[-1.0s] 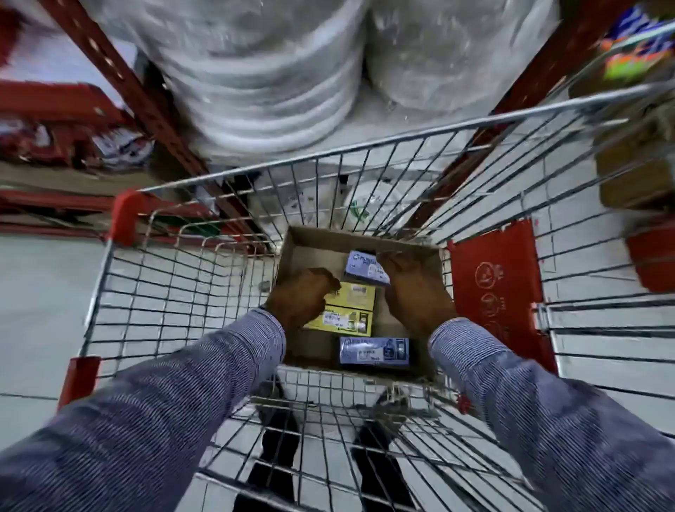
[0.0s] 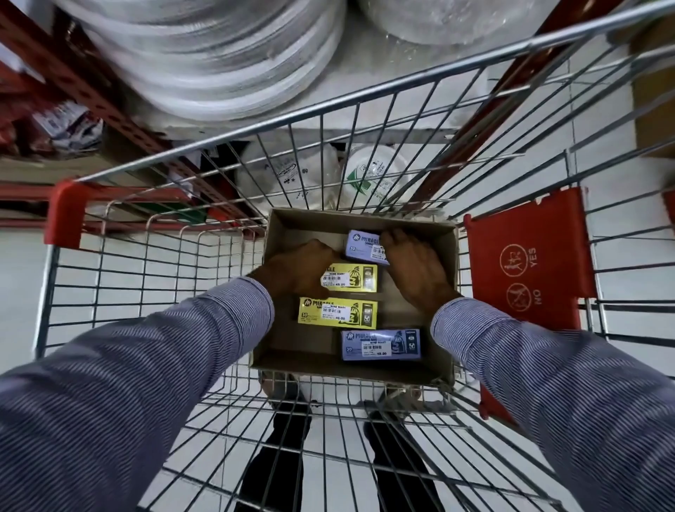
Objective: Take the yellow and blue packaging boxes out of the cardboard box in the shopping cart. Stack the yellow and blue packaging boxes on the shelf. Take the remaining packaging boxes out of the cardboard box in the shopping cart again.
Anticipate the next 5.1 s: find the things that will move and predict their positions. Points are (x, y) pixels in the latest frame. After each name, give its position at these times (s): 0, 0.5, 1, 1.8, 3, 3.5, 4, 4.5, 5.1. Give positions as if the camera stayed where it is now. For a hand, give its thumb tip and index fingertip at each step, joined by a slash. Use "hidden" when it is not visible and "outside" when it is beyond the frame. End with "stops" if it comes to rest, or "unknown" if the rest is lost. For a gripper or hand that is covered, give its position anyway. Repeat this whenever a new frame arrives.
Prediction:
blue packaging box: (381, 344) (381, 344) (381, 344) (381, 344) (381, 344) (381, 344) (381, 344) (377, 341) (466, 114)
left hand: (328, 298)/(332, 274) (319, 299)/(319, 265) unknown
right hand: (397, 261)/(386, 234) (404, 273)/(402, 236) unknown

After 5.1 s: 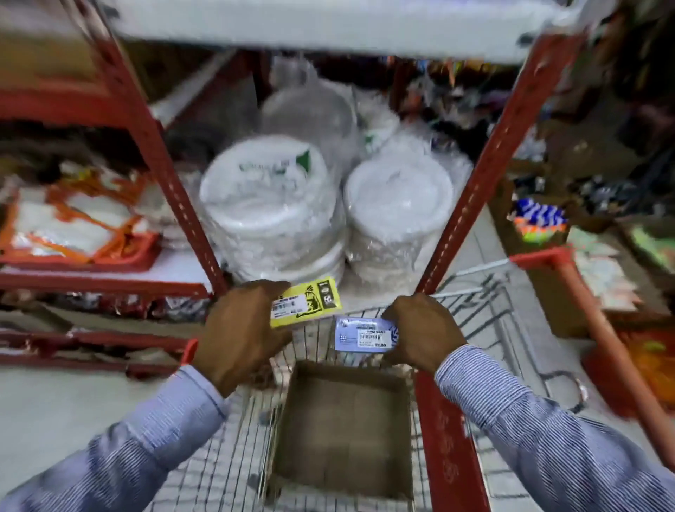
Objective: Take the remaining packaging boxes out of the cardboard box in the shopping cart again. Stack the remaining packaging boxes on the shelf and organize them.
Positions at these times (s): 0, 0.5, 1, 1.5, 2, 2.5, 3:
yellow packaging box: (301, 303) outside outside outside outside stops
blue packaging box: (369, 335) outside outside outside outside stops
left hand: (295, 334)/(292, 290) (145, 64)/outside outside outside outside outside outside
right hand: (384, 354)/(390, 329) (433, 85)/(462, 18) outside outside outside outside outside

